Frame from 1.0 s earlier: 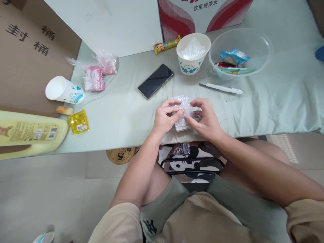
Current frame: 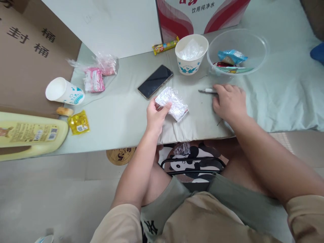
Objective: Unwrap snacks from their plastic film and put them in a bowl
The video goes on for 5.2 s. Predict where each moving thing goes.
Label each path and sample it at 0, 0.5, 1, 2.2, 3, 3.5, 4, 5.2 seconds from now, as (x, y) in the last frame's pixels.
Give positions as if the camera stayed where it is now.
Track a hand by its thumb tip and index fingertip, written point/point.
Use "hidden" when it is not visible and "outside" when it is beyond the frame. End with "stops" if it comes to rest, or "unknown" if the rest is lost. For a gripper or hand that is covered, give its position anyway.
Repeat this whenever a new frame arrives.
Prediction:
white snack packets: (172, 105) (181, 105) (166, 98) (183, 111) (186, 121) (216, 93) hidden (230, 56)
clear plastic film: (172, 103) (181, 103) (167, 97) (181, 109) (180, 132) (186, 122) (188, 121) (189, 121)
white utility knife: (215, 90) (194, 111) (200, 111) (210, 96) stops
left hand: (171, 102)/(164, 97) (183, 104)/(173, 98) (164, 96)/(156, 93) (144, 93)/(149, 108) (174, 109)/(173, 110) (161, 102)/(160, 104) (163, 101)/(164, 104) (164, 102)/(163, 104)
right hand: (213, 97)/(211, 89) (191, 113)/(191, 108) (199, 111)/(199, 110) (209, 124)/(205, 127) (193, 124)/(185, 110) (206, 106)/(201, 97) unknown

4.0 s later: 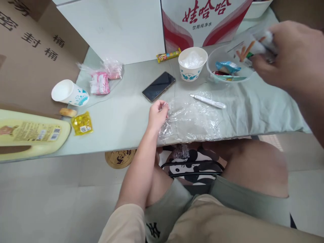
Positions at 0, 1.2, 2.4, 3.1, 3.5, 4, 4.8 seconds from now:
white snack packets: hidden (226, 66) (234, 65) stops
clear plastic film: (190, 123) (191, 122) (180, 127) (184, 118) (184, 122) (200, 128) (206, 131)
left hand: (167, 104)/(167, 106) (167, 105)/(167, 107) (148, 102)/(145, 103) (176, 144)/(189, 129) (181, 153)/(182, 141) (174, 143)/(172, 141) (175, 134)/(167, 135)

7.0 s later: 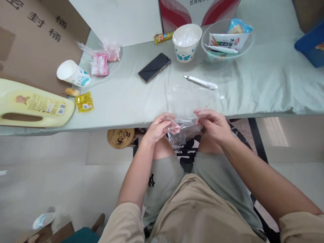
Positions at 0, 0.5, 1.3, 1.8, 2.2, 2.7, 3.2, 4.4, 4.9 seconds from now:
clear plastic film: (184, 128) (188, 130) (188, 128) (190, 129) (190, 125) (194, 122) (200, 122) hidden hidden
left hand: (174, 121)/(173, 120) (180, 122)/(178, 115) (177, 119)/(177, 118) (178, 122)/(178, 120) (179, 126)/(177, 118) (199, 126)/(196, 117) (202, 124)/(192, 118) (186, 38)/(186, 38) unknown
right hand: (198, 119)/(195, 119) (208, 117)/(203, 110) (193, 122)/(196, 122) (201, 123)/(197, 121) (197, 124)/(201, 112) (198, 126)/(197, 129) (207, 118)/(205, 116) (234, 93)/(234, 86) (234, 94)/(233, 86)

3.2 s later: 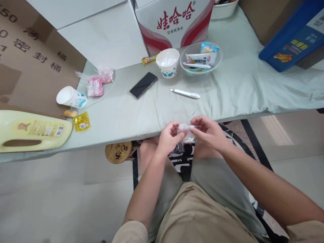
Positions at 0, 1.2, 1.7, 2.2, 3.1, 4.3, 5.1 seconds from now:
clear plastic film: (186, 131) hidden hidden (166, 61) stops
pink snack packets: (95, 87) (95, 87) (95, 87) (95, 87) (103, 95) (158, 105) (161, 106)
clear plastic film: (93, 85) (93, 85) (93, 85) (93, 85) (103, 93) (158, 105) (161, 106)
left hand: (188, 133)/(180, 127) (168, 59)/(168, 59) unknown
right hand: (190, 127)/(190, 125) (216, 100)/(215, 94) stops

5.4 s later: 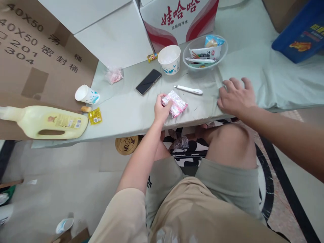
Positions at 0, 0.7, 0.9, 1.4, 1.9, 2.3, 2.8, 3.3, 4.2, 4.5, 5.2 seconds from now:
white utility knife: (189, 89) (191, 87) (177, 94) (205, 91) (224, 85) stops
pink snack packets: (175, 104) (168, 97) (170, 98) (170, 97) (182, 102) (183, 100) (183, 100) (185, 96) (190, 95) (211, 82) (197, 55)
clear plastic film: (175, 104) (168, 96) (170, 98) (170, 97) (183, 101) (178, 99) (179, 101) (180, 96) (182, 109) (182, 111) (184, 109)
left hand: (172, 101)/(166, 98) (164, 97)/(156, 97) (167, 98)/(159, 97) (165, 97)/(159, 97) (171, 100)/(169, 102) (161, 101)/(157, 98) (161, 97)/(159, 100) (159, 103)/(158, 104) (176, 91)/(171, 99) (160, 103)/(158, 105) (160, 107)/(158, 112)
right hand: (218, 98)/(217, 94) (196, 92)/(192, 92) (187, 96)/(181, 96) (212, 91)/(206, 89) (198, 96)/(194, 93) (202, 94)/(196, 88) (199, 96)/(192, 88) (201, 99)/(196, 98) (186, 105)/(184, 91) (202, 86)/(202, 81) (195, 54)/(201, 50)

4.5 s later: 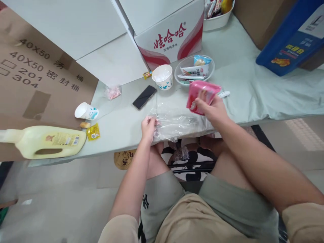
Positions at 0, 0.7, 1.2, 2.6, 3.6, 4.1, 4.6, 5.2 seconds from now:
pink snack packets: (202, 97) (188, 71) (194, 68) stops
clear plastic film: (178, 124) (180, 122) (181, 123) (169, 120) (176, 118) (176, 118) (178, 118) (175, 122)
left hand: (156, 117)/(154, 120) (156, 121)/(154, 126) (157, 120)/(155, 125) (154, 121)/(152, 114) (148, 130)/(146, 131) (151, 114)/(149, 121) (156, 122)/(153, 122) (153, 122)/(153, 128)
right hand: (194, 101)/(194, 96) (186, 70)/(192, 66) (182, 82)/(179, 72) (189, 133)/(177, 127) (200, 110)/(193, 107) (199, 105)/(196, 107) (202, 106)/(202, 101) (195, 118)/(192, 106)

